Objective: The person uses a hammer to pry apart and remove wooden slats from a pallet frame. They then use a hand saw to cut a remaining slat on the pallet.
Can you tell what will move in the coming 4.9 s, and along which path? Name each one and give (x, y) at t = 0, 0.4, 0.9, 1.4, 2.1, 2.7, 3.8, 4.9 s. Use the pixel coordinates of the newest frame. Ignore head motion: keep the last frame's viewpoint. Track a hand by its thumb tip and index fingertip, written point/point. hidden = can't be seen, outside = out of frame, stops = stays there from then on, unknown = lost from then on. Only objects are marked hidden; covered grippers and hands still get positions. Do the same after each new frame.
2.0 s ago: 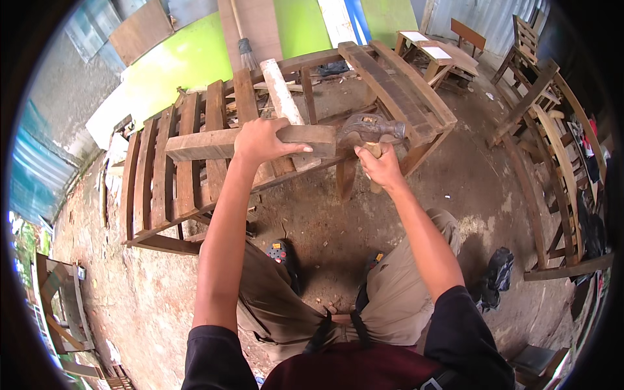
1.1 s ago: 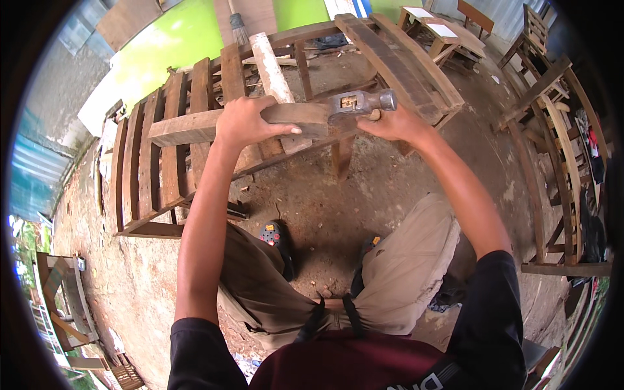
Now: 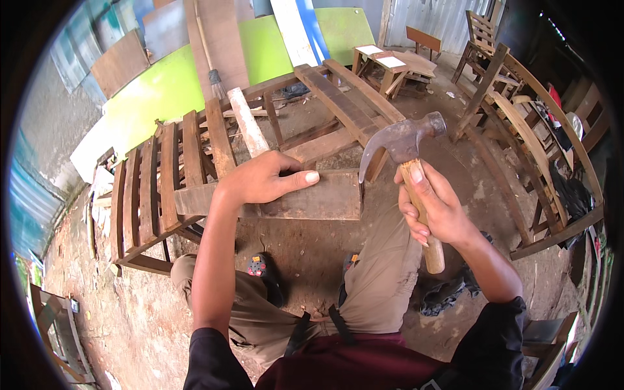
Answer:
claw hammer with wooden handle: (412, 175) (427, 167) (393, 180) (332, 217) (319, 208) (318, 217) (308, 214) (322, 220)
thick wooden plank with thin white stripe: (271, 197) (272, 191) (311, 211) (306, 244) (307, 241) (303, 244) (294, 237) (297, 238)
left hand: (315, 177)/(298, 178) (307, 156)/(286, 172) (312, 181)/(304, 196) (296, 217)/(293, 237) (298, 216)/(305, 232) (296, 218)/(300, 226) (285, 217)/(292, 211) (289, 214)/(298, 211)
right hand: (415, 166)/(398, 186) (415, 169)/(408, 179) (380, 188)/(386, 194) (317, 221)/(328, 220) (304, 213)/(318, 219) (324, 235)/(334, 235) (313, 239)/(317, 235) (324, 249)/(326, 243)

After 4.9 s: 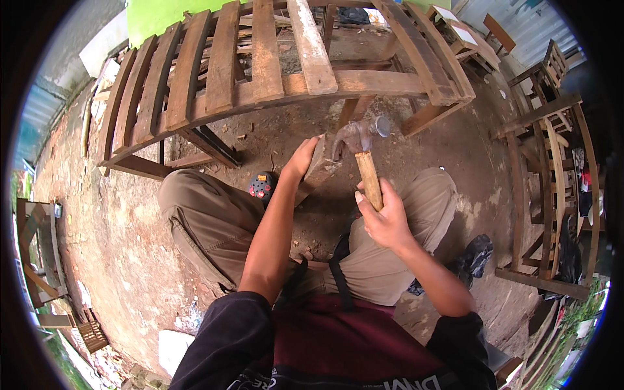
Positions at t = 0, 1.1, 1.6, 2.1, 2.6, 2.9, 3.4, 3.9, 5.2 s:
claw hammer with wooden handle: (366, 164) (442, 161) (409, 188) (411, 165) (387, 171) (400, 183) (401, 187) (403, 191) (446, 176)
thick wooden plank with thin white stripe: (317, 170) (323, 158) (325, 153) (344, 157) (344, 164) (320, 161) (332, 169) (331, 172) (342, 175)
left hand: (318, 141)/(327, 140) (305, 137)/(316, 138) (340, 145)/(310, 128) (358, 161)/(345, 139) (356, 162)/(344, 140) (332, 152)/(321, 132) (343, 168)/(331, 139) (323, 167)/(336, 151) (338, 173)/(348, 157)
right hand: (358, 197)/(360, 190) (423, 184)/(425, 169) (387, 195)/(399, 183) (389, 172)/(406, 153) (381, 180)/(395, 164) (383, 187)/(394, 175) (386, 197)/(387, 183) (382, 205)/(395, 174) (418, 198)/(429, 165)

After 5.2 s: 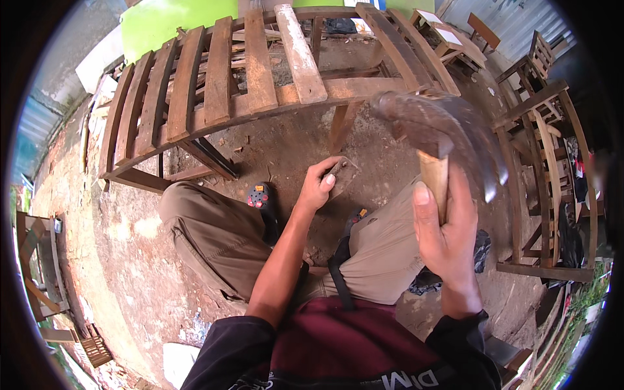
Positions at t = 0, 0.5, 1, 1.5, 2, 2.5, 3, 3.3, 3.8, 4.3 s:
claw hammer with wooden handle: (434, 168) (441, 166) (426, 178) (426, 184) (405, 212) (388, 196) (376, 197) (441, 237) (440, 213) (437, 199)
thick wooden plank with thin white stripe: (339, 179) (339, 179) (344, 178) (341, 176) (350, 179) (343, 176) (349, 168) (351, 177) stops
left hand: (335, 177)/(344, 162) (332, 176)/(343, 163) (339, 177)/(350, 161) (336, 172)/(347, 158) (346, 179)/(353, 165) (347, 178)/(354, 163) (351, 172)/(358, 158) (346, 174)/(354, 161) (348, 176)/(354, 162) (349, 177)/(354, 153)
right hand: (409, 190)/(418, 160) (410, 189)/(411, 163) (395, 198)/(408, 169) (395, 197)/(400, 187) (388, 222)/(399, 195) (389, 211)/(391, 212) (376, 219)/(383, 215) (410, 246)/(400, 229) (418, 234)/(413, 216) (414, 220)/(410, 215)

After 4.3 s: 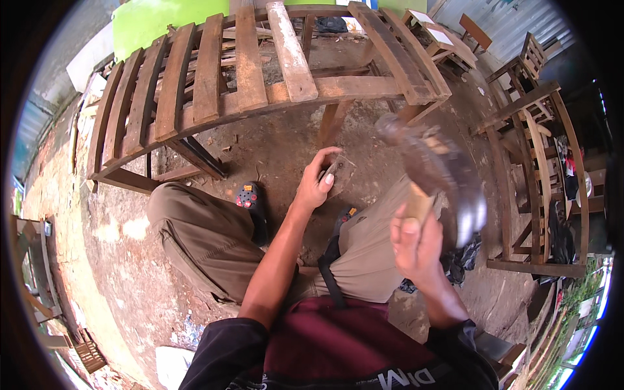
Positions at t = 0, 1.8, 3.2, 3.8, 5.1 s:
claw hammer with wooden handle: (424, 195) (364, 199) (305, 216) (315, 218) (325, 197)
thick wooden plank with thin white stripe: (338, 175) (302, 172) (292, 175) (307, 175) (279, 169)
left hand: (334, 175)/(338, 151) (280, 145)/(295, 149) (284, 136)/(300, 152) (303, 140)/(313, 152) (259, 129)/(275, 132)
right hand: (401, 217)/(397, 212) (363, 207)/(359, 224) (303, 239)/(318, 247) (310, 240)/(321, 240) (313, 209)/(324, 219)

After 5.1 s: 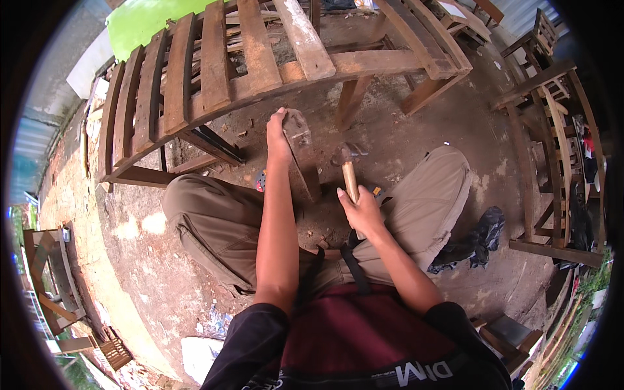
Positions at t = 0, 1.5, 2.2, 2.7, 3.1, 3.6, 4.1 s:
claw hammer with wooden handle: (350, 177) hidden hidden (326, 132) stops
thick wooden plank with thin white stripe: (301, 151) (318, 149) (355, 134) (375, 123) (411, 110) stops
dark wooden slat with paint flecks on one side: (417, 31) (417, 31) (417, 31) (417, 31) (413, 19) (383, 8) (340, 17)
left hand: (278, 111)/(295, 113) (316, 131)/(307, 114) (295, 117)/(304, 106) (297, 122)/(307, 122) (303, 125)/(311, 125) (302, 121)/(310, 120) (301, 106)/(310, 105)
right hand: (338, 191)/(350, 201) (302, 176)/(325, 160) (339, 155)/(363, 138) (359, 140)/(388, 132) (420, 63)/(457, 61) (382, 40)/(406, 40) (396, 83)/(420, 78)

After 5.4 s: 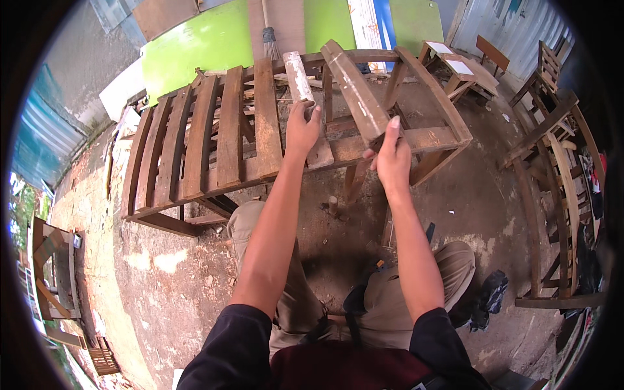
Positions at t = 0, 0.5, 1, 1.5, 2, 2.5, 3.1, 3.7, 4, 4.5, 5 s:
dark wooden slat with paint flecks on one side: (355, 91) (357, 100) (359, 103) (356, 101) (344, 102) (339, 100) (340, 102) (339, 102) (338, 99) (340, 99) (342, 103)
left hand: (318, 110)/(312, 106) (317, 109)/(312, 104) (314, 111)/(312, 108) (333, 114)/(319, 103) (348, 113)/(325, 100) (338, 109)/(324, 99) (340, 112)/(328, 104) (343, 113)/(329, 107) (341, 109)/(327, 103) (338, 110)/(329, 100) (340, 115)/(323, 100)
right hand: (390, 118)/(380, 132) (353, 152)/(391, 135) (354, 153)/(391, 142) (354, 156)/(387, 143) (342, 157)/(375, 140) (335, 153)/(368, 137) (338, 156)/(369, 138) (338, 156)/(370, 139) (336, 151)/(369, 136) (352, 147)/(370, 134) (354, 162)/(375, 145)

